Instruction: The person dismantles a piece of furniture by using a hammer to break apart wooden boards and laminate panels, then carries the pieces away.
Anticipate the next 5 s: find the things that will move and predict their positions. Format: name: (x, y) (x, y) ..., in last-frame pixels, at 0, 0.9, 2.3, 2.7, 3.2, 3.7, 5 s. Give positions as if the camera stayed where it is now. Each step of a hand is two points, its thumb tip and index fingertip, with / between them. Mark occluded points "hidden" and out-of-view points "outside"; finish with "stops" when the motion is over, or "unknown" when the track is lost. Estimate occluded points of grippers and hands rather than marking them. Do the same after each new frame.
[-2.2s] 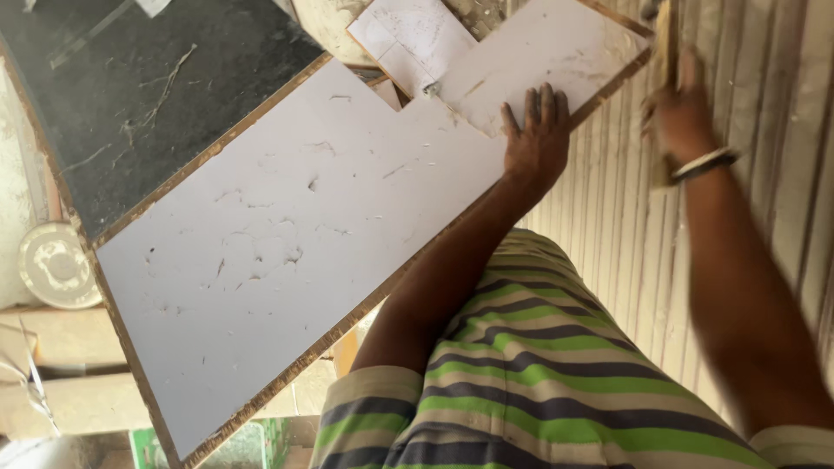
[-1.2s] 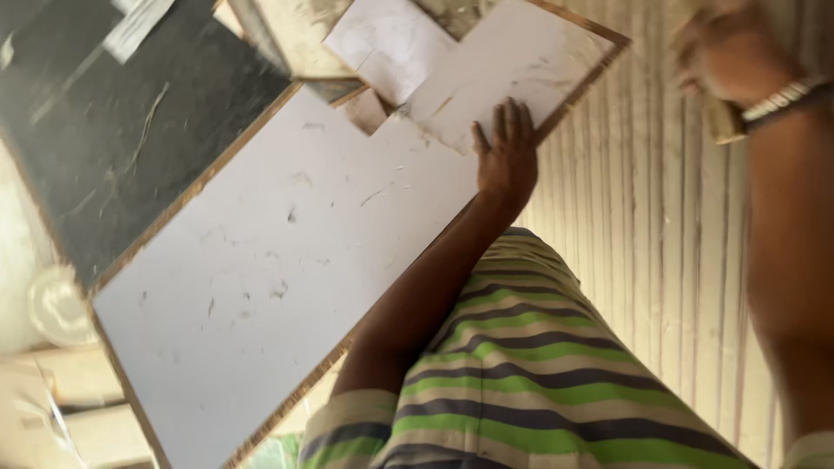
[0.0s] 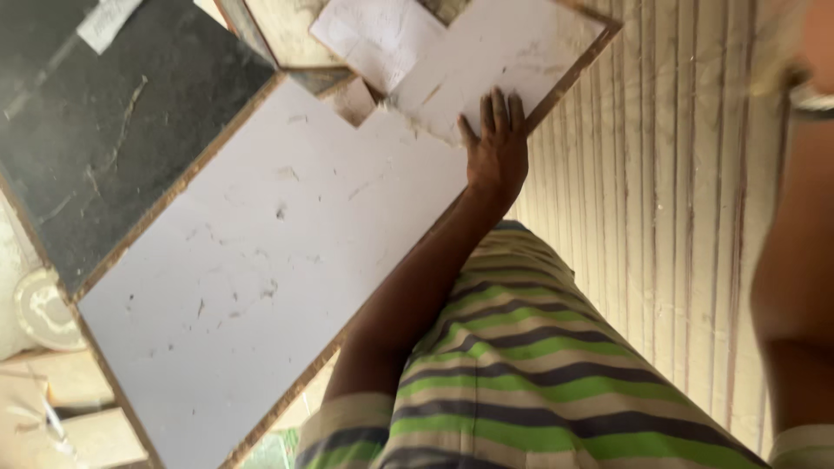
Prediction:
wooden-handled hammer: (777, 46) outside outside outside outside outside (405, 281)
left hand: (516, 143)/(511, 100) (512, 141)/(510, 96) (509, 141)/(501, 97) (511, 140)/(502, 97) (514, 138)/(504, 96) (511, 142)/(502, 99) (414, 419)/(385, 381)
right hand: (709, 48)/(727, 8) outside outside outside outside outside (426, 308)/(396, 259)

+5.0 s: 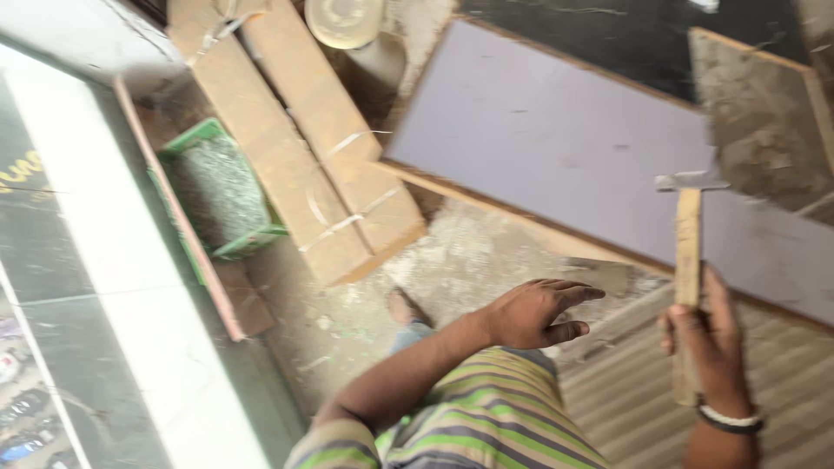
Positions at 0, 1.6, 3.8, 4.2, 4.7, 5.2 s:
wooden-handled hammer: (687, 274) (656, 161) hidden outside outside outside
left hand: (588, 332)/(602, 291) (386, 154)/(407, 164) outside outside outside outside
right hand: (678, 302)/(698, 258) (638, 181)/(650, 165) unknown

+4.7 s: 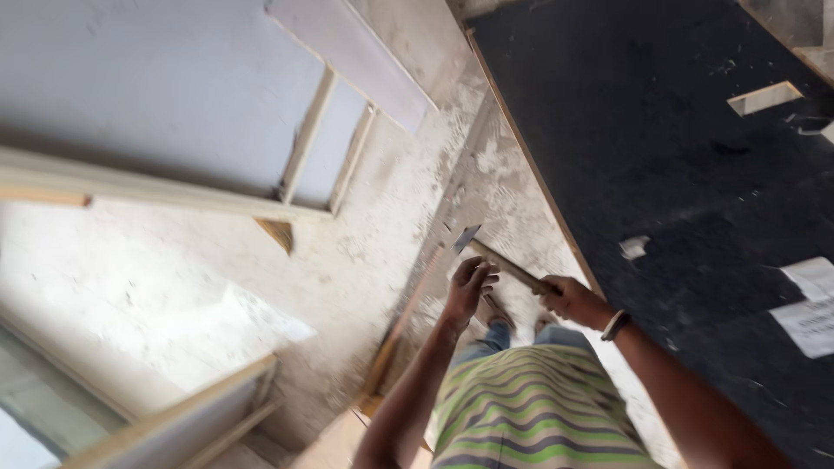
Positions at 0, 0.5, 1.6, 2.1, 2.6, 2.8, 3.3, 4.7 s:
wooden-handled hammer: (508, 267) (617, 229) outside outside outside outside outside outside
left hand: (483, 264)/(487, 262) (395, 185)/(403, 188) outside outside outside outside outside outside
right hand: (543, 299)/(539, 295) (592, 220)/(589, 236) outside outside outside outside outside outside

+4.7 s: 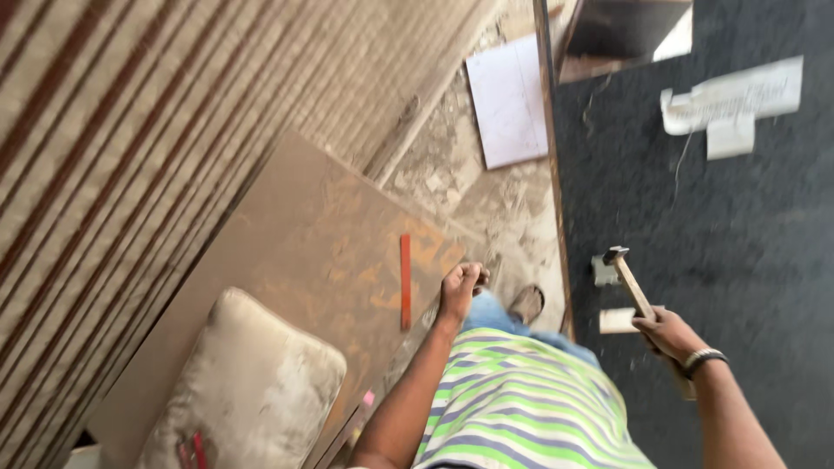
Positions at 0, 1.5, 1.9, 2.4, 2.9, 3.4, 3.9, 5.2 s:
wooden-handled hammer: (642, 306) outside outside outside outside outside outside outside
long wooden furniture board with chipped edge: (555, 169) (555, 169) (555, 169) (555, 169) (555, 169) outside outside outside
left hand: (474, 268)/(481, 273) (431, 21)/(433, 34) outside outside outside outside outside outside
right hand: (630, 318)/(636, 327) outside outside outside (557, 13)/(559, 20) outside outside outside

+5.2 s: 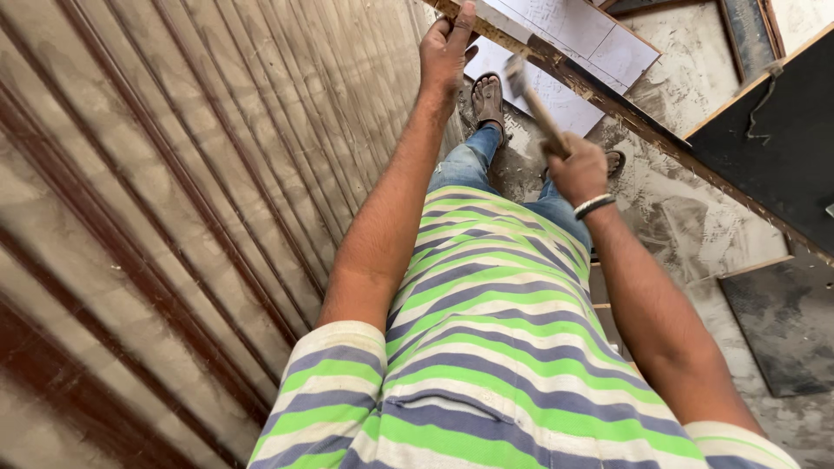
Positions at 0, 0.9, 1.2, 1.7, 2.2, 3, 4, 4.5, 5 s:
wooden-handled hammer: (542, 120) (565, 176) (557, 163) (571, 169) (591, 135) (615, 159) (651, 149) (697, 120) (593, 142)
long wooden furniture board with chipped edge: (619, 107) (625, 116) (627, 113) (633, 121) (633, 119) (629, 118) (629, 117) (635, 119) (642, 120)
left hand: (466, 16)/(473, 26) (474, 12)/(475, 13) (468, 8)/(505, 11) (478, 13)/(512, 27) (472, 16)/(485, 36) (478, 12)/(489, 31) (474, 15)/(488, 42) (479, 13)/(490, 35) (479, 7)/(486, 43)
right hand: (546, 147)/(552, 158) (566, 168)/(581, 169) (560, 184)/(574, 165) (583, 178)/(590, 166) (598, 148)/(607, 146) (625, 149)/(625, 151) (637, 147)/(635, 136) (651, 138)/(645, 137) (576, 173)/(586, 177)

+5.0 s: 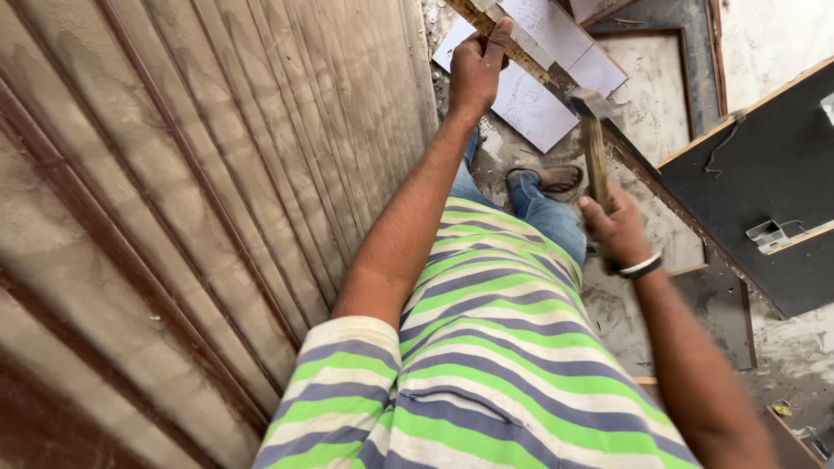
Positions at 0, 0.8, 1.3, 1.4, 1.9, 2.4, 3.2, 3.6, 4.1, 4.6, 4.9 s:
wooden-handled hammer: (597, 169) (592, 212) (598, 171) (598, 164) (578, 183) (613, 232) (621, 230) (650, 246) (630, 246) (632, 245) (681, 266)
long wooden furniture board with chipped edge: (619, 143) (614, 147) (617, 155) (621, 157) (627, 167) (627, 167) (627, 167) (627, 167) (601, 145) (597, 145) (581, 129)
left hand: (507, 24)/(504, 59) (497, 43)/(499, 51) (499, 46)/(492, 49) (500, 49)/(488, 47) (478, 101)/(453, 88) (526, 121)/(508, 107) (518, 142)/(507, 129) (628, 160)/(630, 138) (609, 135)/(583, 125) (603, 128)/(579, 117) (596, 109)/(575, 100)
right hand: (579, 198)/(586, 200) (563, 191)/(562, 193) (580, 198)/(580, 204) (581, 198)/(580, 204) (573, 204)/(576, 204) (600, 247)/(601, 251) (605, 243)/(605, 255) (634, 250)/(629, 261) (621, 249)/(610, 261) (630, 243)/(620, 251) (663, 268)/(651, 275)

